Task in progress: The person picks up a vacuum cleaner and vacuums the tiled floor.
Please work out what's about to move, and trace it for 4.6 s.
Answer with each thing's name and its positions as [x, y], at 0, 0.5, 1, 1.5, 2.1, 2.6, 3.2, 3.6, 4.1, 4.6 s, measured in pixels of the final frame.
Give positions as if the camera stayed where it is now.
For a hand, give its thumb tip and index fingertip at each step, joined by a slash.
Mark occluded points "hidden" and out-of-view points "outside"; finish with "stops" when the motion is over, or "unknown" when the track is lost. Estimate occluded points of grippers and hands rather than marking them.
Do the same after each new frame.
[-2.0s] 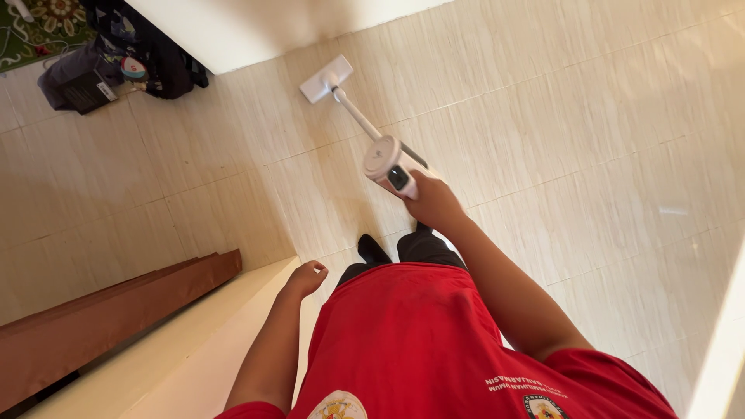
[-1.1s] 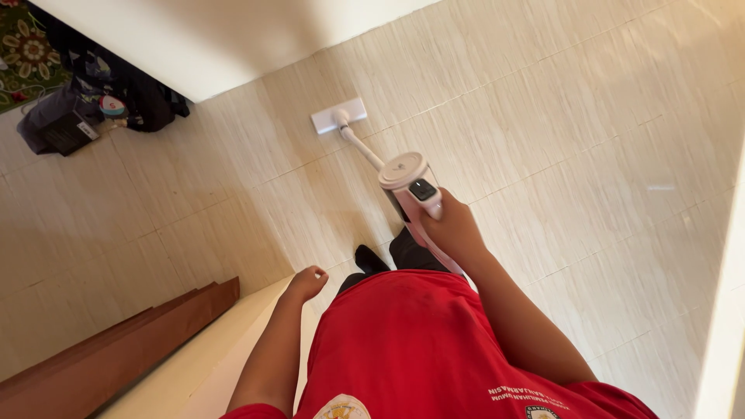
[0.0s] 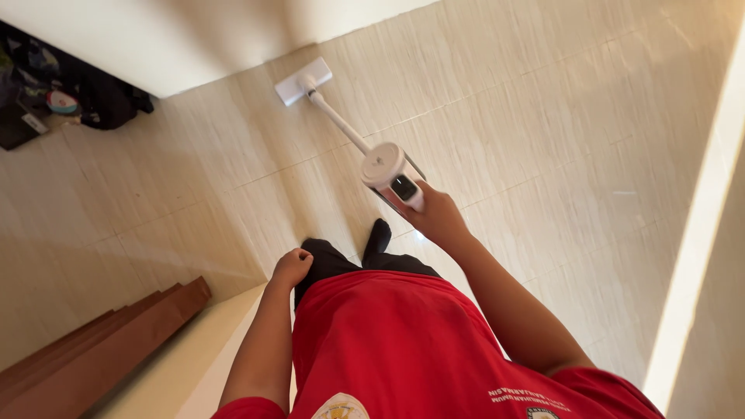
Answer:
white stick vacuum cleaner: [383, 165] [382, 217] [356, 191] [337, 147] [320, 148] [326, 136] [334, 123] [341, 99] [329, 57] [256, 41]
left hand: [313, 256]/[310, 255] [277, 233]/[275, 230] [249, 240]/[248, 235] [268, 223]/[271, 219] [303, 238]/[302, 189] [320, 203]/[312, 180] [315, 172]/[311, 161] [307, 146]/[309, 130] [291, 97]/[296, 86] [229, 87]/[222, 91]
right hand: [396, 202]/[408, 193] [395, 267]/[399, 257] [352, 239]/[365, 229] [321, 185]/[339, 177] [299, 176]/[311, 180] [312, 184]/[319, 179] [413, 278]/[420, 279] [388, 260]/[392, 262] [314, 229]/[323, 224] [315, 255]/[325, 254]

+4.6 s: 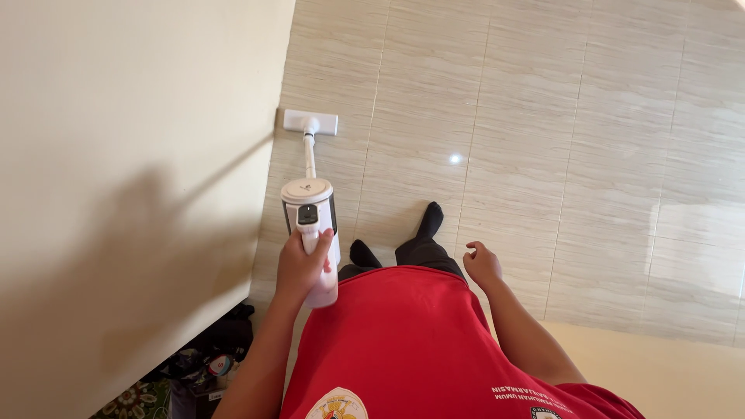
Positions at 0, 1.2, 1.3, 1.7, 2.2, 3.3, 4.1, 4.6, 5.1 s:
white stick vacuum cleaner: [306, 192] [300, 168] [294, 181] [291, 197] [311, 157] [313, 107] [262, 139] [292, 136] [340, 173]
left hand: [330, 233]/[325, 241] [318, 202]/[315, 210] [311, 217]/[308, 227] [308, 233]/[304, 242] [333, 194]/[327, 204] [331, 143]/[326, 152] [274, 174]/[275, 183] [312, 169]/[310, 179] [371, 207]/[369, 215]
right hand: [466, 253]/[468, 244] [461, 254]/[464, 247] [459, 252]/[462, 245] [442, 241]/[445, 233] [426, 220]/[429, 211] [445, 199]/[449, 192] [380, 229]/[385, 221] [375, 232]/[376, 225] [385, 205]/[381, 204]

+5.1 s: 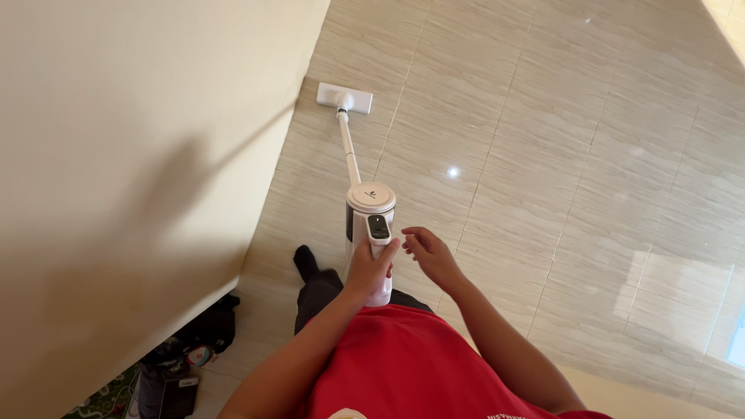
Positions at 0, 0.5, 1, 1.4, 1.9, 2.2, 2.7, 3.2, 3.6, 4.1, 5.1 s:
white stick vacuum cleaner: [370, 198] [354, 149] [347, 170] [353, 186] [348, 171] [373, 133] [397, 129] [359, 142] [347, 154] [397, 208] [391, 182]
left hand: [397, 238]/[392, 244] [372, 186]/[365, 192] [366, 213]/[366, 216] [372, 238]/[365, 235] [295, 244]/[294, 233] [260, 283]/[254, 278] [260, 277]/[256, 273] [265, 272]/[262, 269] [266, 291]/[263, 288] [269, 276]/[267, 272] [234, 262]/[232, 255]
right hand: [409, 237]/[403, 233] [378, 239]/[373, 232] [354, 242]/[365, 222] [349, 235]/[371, 220] [355, 214]/[369, 195] [380, 176]/[385, 166] [415, 169]/[417, 162] [389, 175]/[392, 167] [379, 182]/[374, 173] [415, 249]/[425, 237] [383, 221]/[396, 218]

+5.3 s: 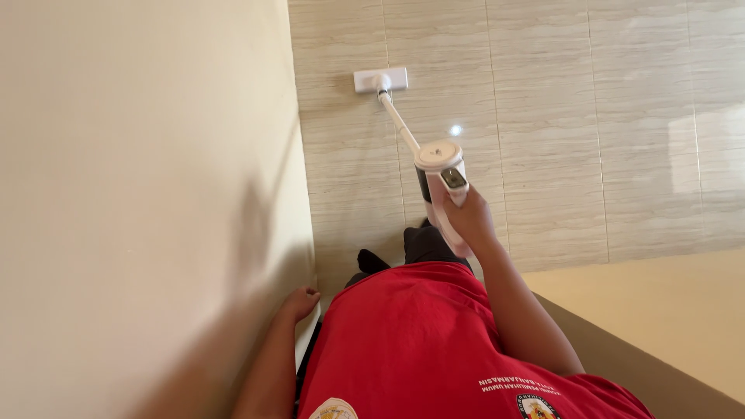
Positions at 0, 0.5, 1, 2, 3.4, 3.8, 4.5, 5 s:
white stick vacuum cleaner: [438, 156] [449, 133] [446, 51] [455, 18] outside outside outside outside
left hand: [321, 294]/[316, 291] [340, 243]/[336, 243] [360, 191]/[356, 193] [373, 173]/[365, 179] [322, 87]/[318, 93] [308, 89]/[304, 96] [399, 66]/[393, 75] [395, 88]/[389, 97]
right hand: [446, 196]/[453, 190] [465, 171]/[471, 169] [466, 86]/[471, 83] [473, 54]/[477, 53] [432, 4]/[442, 12] outside outside outside

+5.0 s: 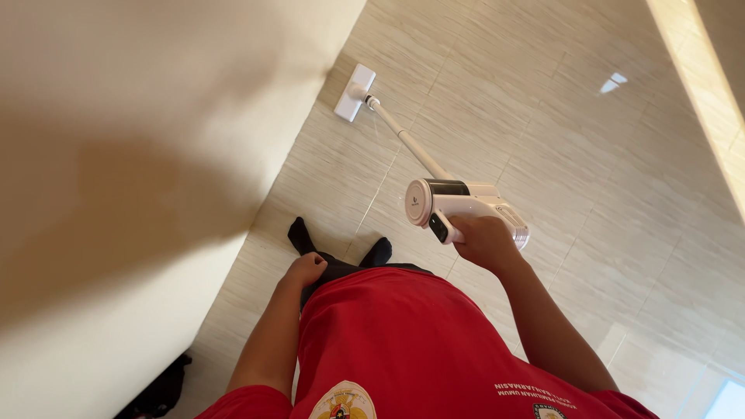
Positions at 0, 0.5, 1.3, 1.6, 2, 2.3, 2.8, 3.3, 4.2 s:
white stick vacuum cleaner: [423, 201] [416, 194] [428, 217] [412, 212] [399, 211] [410, 233] [376, 255] [338, 253] [322, 326]
left hand: [326, 264]/[321, 262] [329, 265]/[324, 264] [339, 261]/[333, 257] [336, 264]/[331, 261] [343, 262]/[338, 260] [341, 263]/[338, 261] [290, 288]/[287, 284] [240, 330]/[238, 324] [249, 328]/[248, 321]
right hand: [457, 236]/[453, 233] [450, 231]/[447, 225] [465, 251]/[459, 248] [447, 247]/[440, 241] [432, 247]/[425, 239] [444, 272]/[436, 261] [407, 293]/[403, 284] [369, 288]/[366, 279] [355, 366]/[350, 356]

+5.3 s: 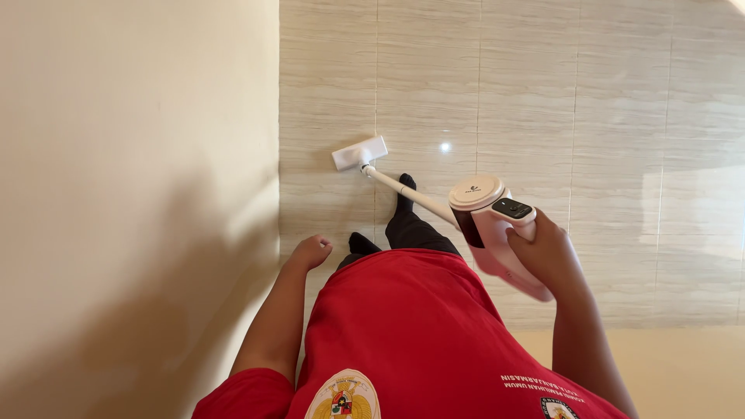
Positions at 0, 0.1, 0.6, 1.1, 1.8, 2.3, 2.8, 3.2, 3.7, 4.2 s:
white stick vacuum cleaner: [475, 194] [476, 190] [453, 134] [427, 143] [418, 117] [415, 18] [416, 2] [412, 63] [385, 106] [384, 53]
left hand: [333, 245]/[328, 244] [335, 244]/[331, 243] [318, 263]/[313, 261] [323, 263]/[318, 262] [330, 249]/[326, 248] [346, 226]/[341, 227] [373, 188]/[368, 192] [336, 198]/[331, 201] [284, 206]/[280, 207] [283, 212]/[279, 212]
right hand: [509, 231]/[517, 218] [504, 229]/[515, 217] [462, 167]/[473, 162] [428, 182]/[436, 184] [417, 154]/[422, 166] [413, 52]/[419, 67] [416, 41]/[423, 54] [411, 105]/[418, 115] [379, 148]/[384, 157] [380, 91]/[385, 104]

